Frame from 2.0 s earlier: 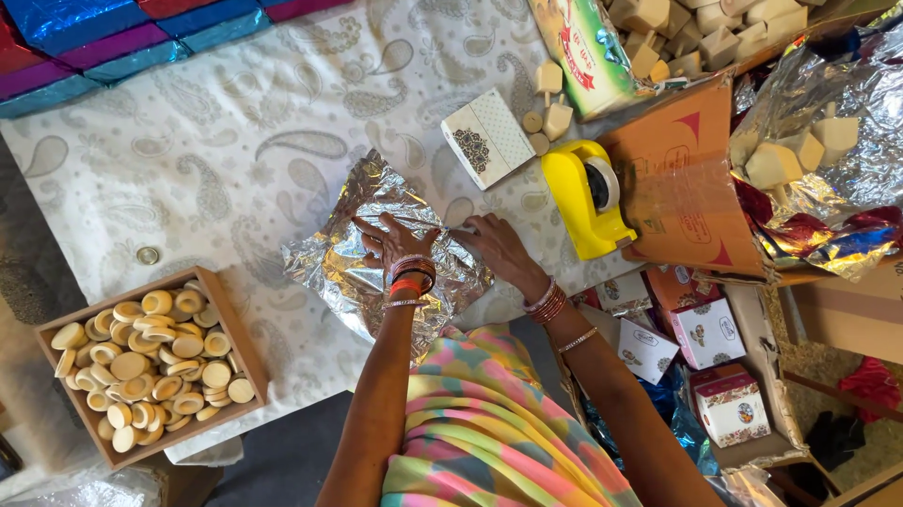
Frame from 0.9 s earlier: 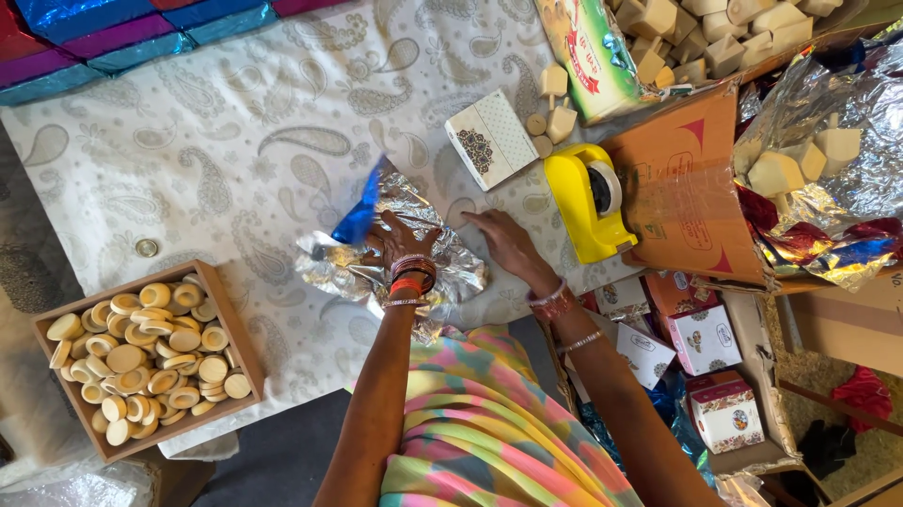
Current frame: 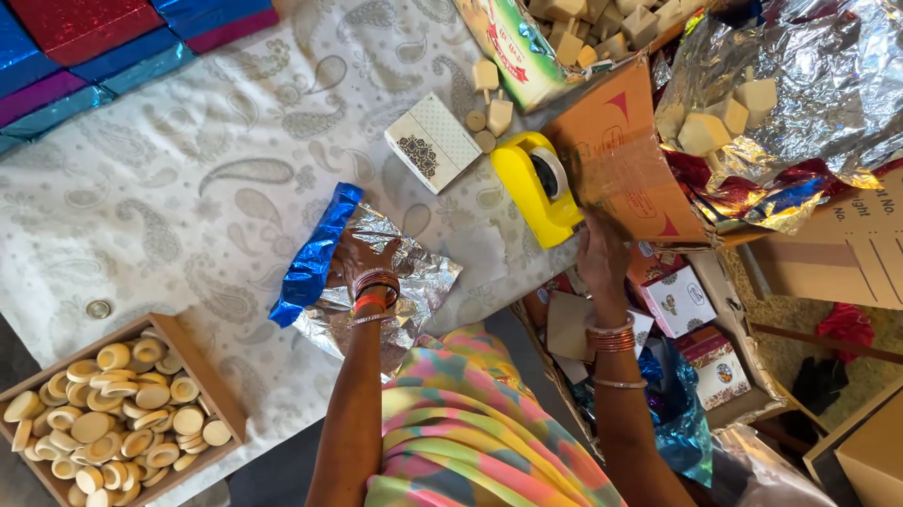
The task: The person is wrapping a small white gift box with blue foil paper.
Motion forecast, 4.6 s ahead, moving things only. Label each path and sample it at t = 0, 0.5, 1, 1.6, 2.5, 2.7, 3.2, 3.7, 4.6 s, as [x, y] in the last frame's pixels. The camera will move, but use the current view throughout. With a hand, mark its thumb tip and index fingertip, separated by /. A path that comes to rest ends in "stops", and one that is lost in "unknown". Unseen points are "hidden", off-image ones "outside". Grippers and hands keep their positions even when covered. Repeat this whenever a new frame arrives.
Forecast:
piece of clear tape: hidden [571, 207] [575, 203] [583, 223] [595, 236] [563, 240] [403, 236] stops
left hand: [401, 274]/[390, 284] [395, 272]/[382, 282] [360, 301]/[348, 309] [357, 307]/[346, 313] [401, 276]/[392, 279] [400, 288]/[394, 295] [401, 266]/[365, 257] [401, 247]/[344, 237] [402, 248]/[341, 238]
right hand: [587, 228]/[587, 208] [582, 216]/[579, 215] [580, 209]/[577, 206] [589, 232]/[593, 219] [596, 243]/[613, 238] [567, 243]/[583, 233] [411, 244]/[404, 220] [410, 247]/[391, 214] [407, 238]/[395, 208]

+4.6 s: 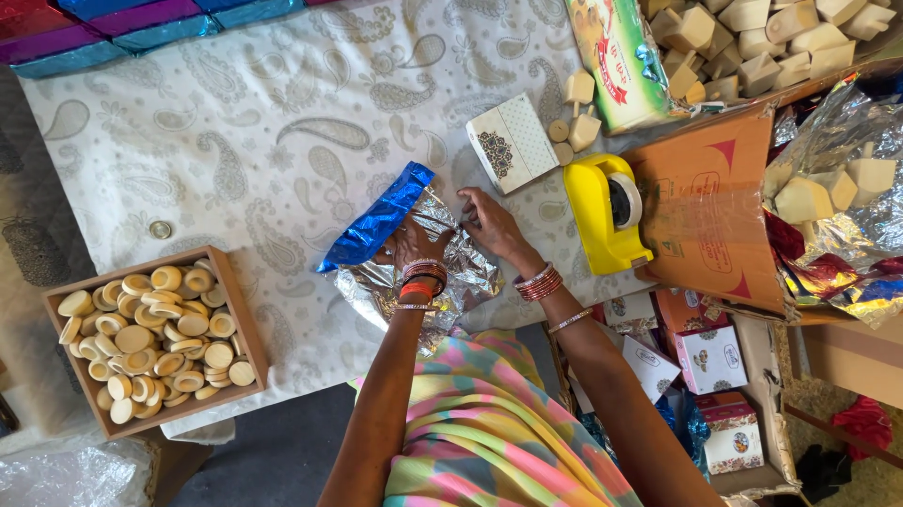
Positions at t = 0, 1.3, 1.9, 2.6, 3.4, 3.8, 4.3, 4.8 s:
right hand: [463, 225]/[461, 192] [465, 240]/[461, 237] [465, 230]/[458, 227] [466, 231]/[461, 224] [461, 229]/[458, 222] stops

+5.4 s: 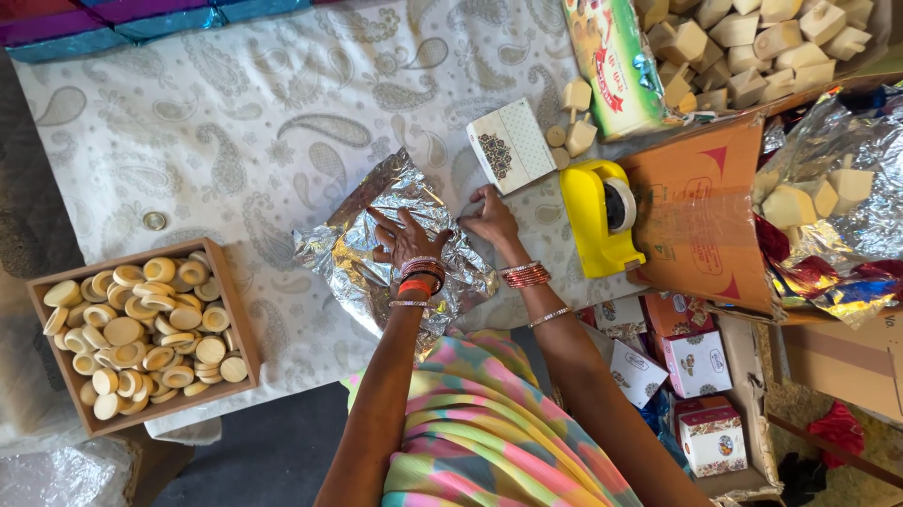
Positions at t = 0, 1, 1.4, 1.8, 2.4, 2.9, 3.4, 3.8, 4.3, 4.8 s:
blue and silver foil sheet: [394, 249] [381, 237] [406, 254] [405, 252] [412, 246] [436, 250] [462, 271] [501, 242] [543, 308] [540, 335]
left hand: [452, 235]/[402, 213] [451, 235]/[398, 210] [449, 232]/[407, 208] [395, 218]/[366, 204] [414, 215]/[414, 205] [435, 210]/[449, 204] [450, 230]/[445, 229] [467, 242]/[460, 237] [476, 258]/[474, 253] [478, 277]/[481, 269]
right hand: [461, 223]/[476, 199] [470, 252]/[462, 233] [466, 238]/[472, 215] [452, 237]/[472, 216] [451, 232]/[471, 209] [463, 231]/[478, 201] [468, 246]/[483, 227] [478, 259]/[485, 249] [497, 275]/[500, 257] [499, 297]/[505, 275]

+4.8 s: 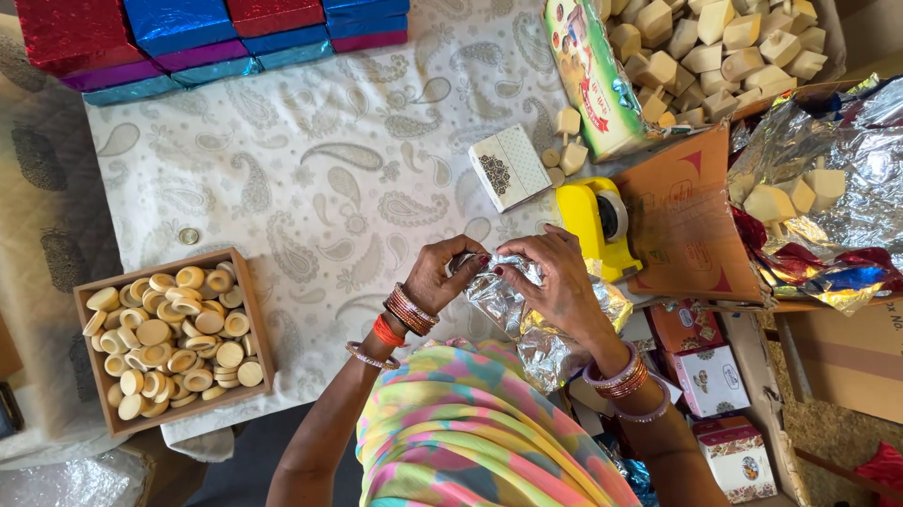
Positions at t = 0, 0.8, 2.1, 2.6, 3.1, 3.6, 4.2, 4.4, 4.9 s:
blue and silver foil sheet: [539, 310] [514, 313] [518, 303] [506, 299] [484, 223] [512, 237] [398, 227] [369, 233] [357, 240]
small white patterned gift box: [509, 168] [509, 168] [509, 168] [509, 168] [509, 168] [509, 168] [513, 169] [516, 170] [470, 243]
left hand: [481, 263]/[484, 257] [484, 265]/[487, 262] [485, 273]/[488, 252] [483, 274]/[488, 235] [470, 262]/[471, 227] [409, 241]/[420, 226] [328, 247]/[327, 231] [296, 251]/[295, 238] [255, 231]/[262, 219]
right hand: [498, 272]/[502, 252] [502, 271]/[504, 254] [501, 276]/[502, 242] [509, 266]/[506, 254] [514, 264]/[510, 250] [455, 316]/[442, 285] [515, 194]/[546, 163] [499, 202]/[537, 143] [468, 283]/[480, 218]

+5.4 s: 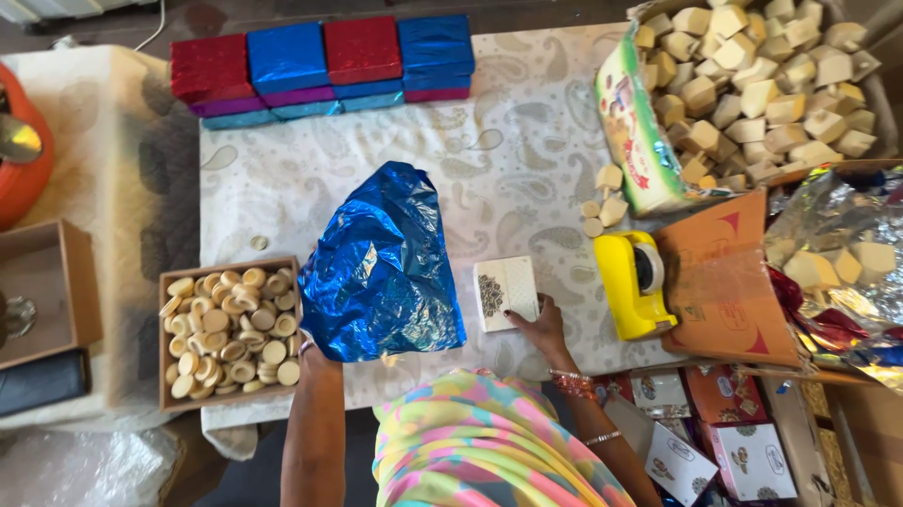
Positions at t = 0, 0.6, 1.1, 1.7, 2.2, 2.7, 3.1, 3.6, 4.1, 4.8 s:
blue and silver foil sheet: [381, 270] [317, 288] [458, 269] [500, 257] [489, 269] [494, 290] [497, 295] [490, 294] [486, 304] [481, 294]
small white patterned gift box: [506, 293] [533, 294] [589, 275] [506, 228] [480, 257] [485, 283] [490, 297] [472, 294] [467, 289] [469, 286]
left hand: [271, 216]/[283, 203] [247, 221]/[261, 210] [488, 251]/[502, 238] [453, 301]/[467, 285] [428, 316]/[440, 303] [427, 327]/[422, 306] [426, 333]/[415, 314] [464, 266]/[437, 241] [429, 251]/[426, 256] [414, 247]/[412, 244]
right hand: [507, 314]/[532, 295] [543, 310]/[559, 298] [592, 302]/[610, 294] [520, 256]/[538, 232] [507, 292]/[495, 277] [514, 322]/[494, 302] [509, 335]/[502, 315] [492, 331]/[485, 310] [481, 327]/[470, 263] [483, 323]/[481, 270]

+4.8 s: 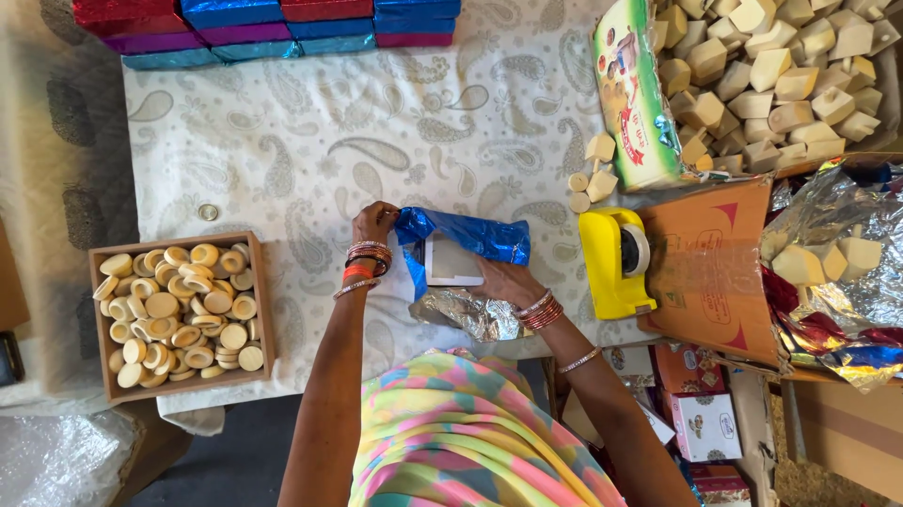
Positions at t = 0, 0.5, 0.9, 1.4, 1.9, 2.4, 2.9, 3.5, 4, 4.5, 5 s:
blue and silver foil sheet: [466, 265] [462, 265] [461, 263] [465, 270] [460, 277] [463, 281] [458, 283] stops
small white patterned gift box: [457, 261] [455, 262] [458, 272] [463, 287] [463, 287] [466, 291] [466, 297] [456, 299] [456, 299] [453, 301] [464, 299]
left hand: [395, 214]/[394, 210] [386, 220]/[387, 216] [418, 280]/[437, 261] [443, 305]/[451, 298] [419, 358]/[419, 339] [441, 272]/[450, 250] [445, 301]/[456, 287] [395, 280]/[361, 254] [396, 293]/[375, 266] [403, 296]/[416, 290] [457, 305]/[460, 285]
right hand: [469, 296]/[468, 241] [472, 290]/[455, 241] [479, 296]/[468, 265] [497, 351]/[489, 315] [506, 323]/[497, 316] [497, 322]/[491, 315] [493, 312]/[490, 307] [493, 311]/[487, 303] stops

